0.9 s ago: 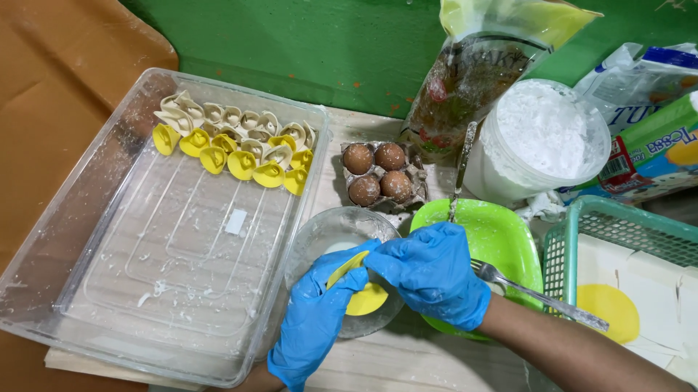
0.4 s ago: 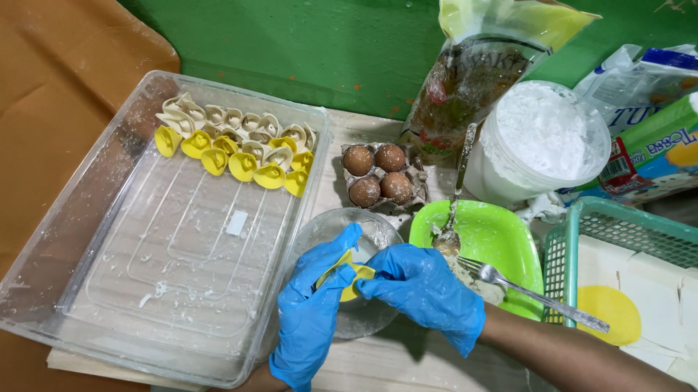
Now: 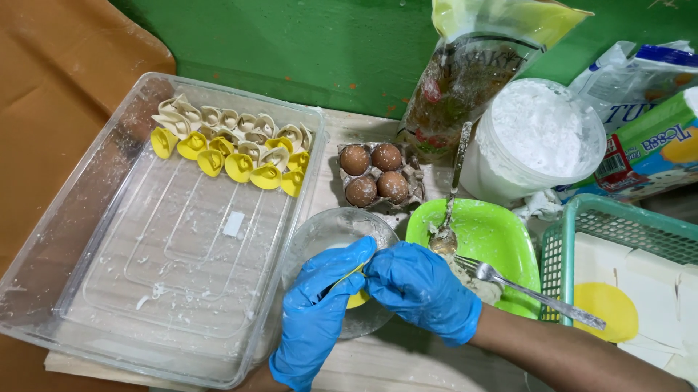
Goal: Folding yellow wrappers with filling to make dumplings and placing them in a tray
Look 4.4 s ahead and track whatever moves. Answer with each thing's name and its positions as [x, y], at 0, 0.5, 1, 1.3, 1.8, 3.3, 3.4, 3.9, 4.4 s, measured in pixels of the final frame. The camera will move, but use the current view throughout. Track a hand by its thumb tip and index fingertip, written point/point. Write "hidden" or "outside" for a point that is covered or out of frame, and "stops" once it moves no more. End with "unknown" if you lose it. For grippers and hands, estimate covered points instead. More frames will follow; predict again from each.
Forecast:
yellow dumpling wrapper with filling: [353, 289] [363, 297] [367, 309] [368, 314] [368, 313] [366, 291] [368, 290] [366, 286] [343, 231]
left hand: [360, 277]/[362, 248] [363, 283]/[368, 258] [358, 294]/[369, 292] [358, 296]/[355, 308] [360, 296]/[363, 302] [379, 298]/[369, 246] [374, 296]/[364, 239] [373, 296]/[358, 230] outside/[329, 303]
right hand: [371, 281]/[368, 276] [383, 294]/[366, 287] [377, 306]/[356, 294] [381, 309]/[368, 284] [360, 279]/[361, 296] [373, 279]/[361, 260] [380, 260]/[375, 269] [379, 275]/[390, 273] [355, 218]/[376, 225]

